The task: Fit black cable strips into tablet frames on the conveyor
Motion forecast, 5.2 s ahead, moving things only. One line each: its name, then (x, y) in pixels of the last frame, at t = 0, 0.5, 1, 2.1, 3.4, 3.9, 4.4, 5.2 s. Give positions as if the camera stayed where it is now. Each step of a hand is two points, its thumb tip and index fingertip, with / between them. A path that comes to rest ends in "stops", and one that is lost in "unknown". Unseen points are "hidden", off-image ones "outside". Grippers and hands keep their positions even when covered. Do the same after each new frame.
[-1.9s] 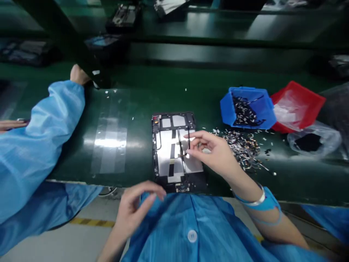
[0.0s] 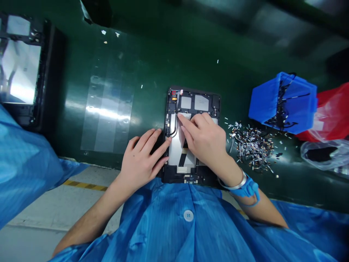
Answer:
black tablet frame with silver battery: (192, 137) (192, 137) (192, 137) (192, 137) (239, 43) (269, 14) outside outside
left hand: (167, 155)/(170, 139) (166, 154)/(170, 134) (166, 153)/(170, 130) (173, 158)/(169, 133) (195, 66)/(190, 40) unknown
right hand: (186, 127)/(179, 115) (180, 142)/(171, 132) (181, 141)/(171, 132) (208, 142)/(194, 131) (241, 171)/(246, 157) (295, 178)/(289, 175) (278, 166)/(275, 164) (276, 178)/(273, 180)

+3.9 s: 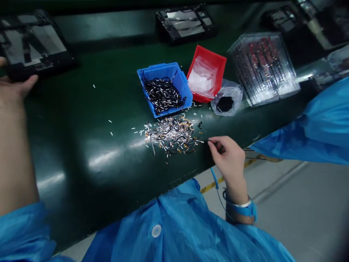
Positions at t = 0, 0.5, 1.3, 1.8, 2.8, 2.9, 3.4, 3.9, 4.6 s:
thin black cable strip: hidden hidden (194, 147) (168, 165) (130, 152) (129, 152) (125, 151) (121, 145) (136, 145)
right hand: (210, 142)/(207, 142) (198, 139)/(196, 139) (199, 151)/(198, 155) (162, 174)/(168, 172) (157, 161)/(156, 165) (153, 160)/(152, 164) (151, 160)/(141, 158) (153, 154)/(142, 145) (156, 137)/(157, 144)

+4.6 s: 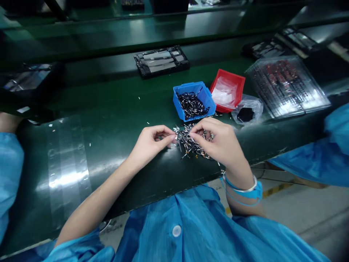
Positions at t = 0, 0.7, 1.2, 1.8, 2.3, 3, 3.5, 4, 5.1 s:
black tablet frame with silver battery: (161, 61) (161, 61) (161, 61) (161, 61) (161, 61) (161, 61) (161, 61) (126, 53) (145, 159)
thin black cable strip: (177, 136) (172, 133) (170, 134) (166, 131) (175, 123) (202, 131) (181, 120) (184, 115) (128, 159)
left hand: (177, 137)/(176, 139) (167, 135)/(174, 137) (175, 132)/(181, 141) (171, 130)/(177, 137) (168, 132)/(176, 128) (173, 133)/(180, 131) (122, 87)/(120, 82) (107, 56)/(110, 59) (147, 230)/(158, 227)
right hand: (192, 132)/(192, 137) (184, 120)/(184, 124) (173, 131)/(166, 133) (171, 131)/(166, 132) (189, 118)/(183, 118) (210, 136)/(202, 130) (187, 123)/(181, 122) (191, 122)/(182, 120) (126, 167)/(124, 155)

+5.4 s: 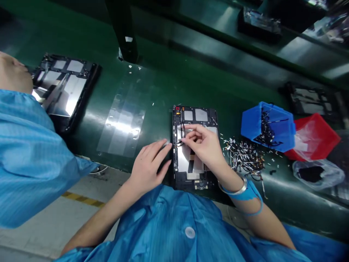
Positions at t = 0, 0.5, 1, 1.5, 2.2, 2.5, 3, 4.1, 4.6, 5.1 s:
black tablet frame with silver battery: (195, 148) (195, 148) (195, 148) (195, 148) (201, 139) (213, 81) (254, 62) (254, 62) (254, 62) hidden
thin black cable strip: (183, 132) (182, 133) (182, 133) (183, 133) (191, 118) (191, 118) hidden hidden hidden hidden
left hand: (168, 161)/(173, 148) (170, 158)/(177, 147) (177, 163)/(179, 146) (179, 164)/(178, 147) (177, 160)/(178, 138) (191, 90)/(190, 76) (222, 78)/(237, 58) (248, 197)/(255, 186) stops
right hand: (181, 138)/(180, 129) (190, 134)/(187, 124) (191, 149)/(185, 142) (192, 133)/(183, 127) (226, 166)/(221, 151) (275, 182)/(266, 179) (292, 196)/(282, 193) (281, 177)/(276, 175) (279, 184)/(276, 188) (282, 183)/(275, 182)

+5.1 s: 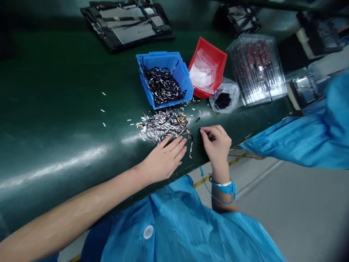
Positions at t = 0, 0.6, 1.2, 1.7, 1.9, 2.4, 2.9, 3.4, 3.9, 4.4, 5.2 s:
thin black cable strip: (191, 145) (191, 145) (188, 139) (188, 140) (188, 140) (193, 141) (198, 126) (194, 123) (179, 128) (201, 126) (192, 123)
left hand: (182, 162)/(186, 148) (182, 161)/(186, 148) (181, 161)/(187, 147) (180, 161)/(186, 147) (180, 162)/(186, 147) (183, 143)/(189, 133) (192, 129)/(195, 132) (180, 127)/(184, 127) (178, 127)/(182, 131) (182, 135)/(186, 130) (171, 128)/(184, 124)
right hand: (203, 129)/(199, 131) (201, 132)/(200, 135) (192, 138)/(188, 140) (191, 144)/(186, 139) (191, 138)/(190, 139) (201, 135)/(199, 140) (201, 126)/(197, 131) (198, 125)/(195, 120) (181, 126)/(181, 128) (205, 124)/(202, 128) (197, 115)/(196, 120)

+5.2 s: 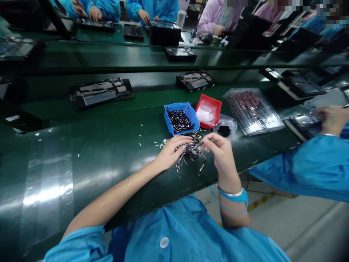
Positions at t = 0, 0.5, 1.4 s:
thin black cable strip: (200, 143) (174, 138) (169, 135)
left hand: (186, 147)/(195, 145) (174, 138)/(176, 139) (168, 138)/(174, 126)
right hand: (203, 139)/(202, 142) (176, 137)/(173, 138) (169, 136)/(166, 138)

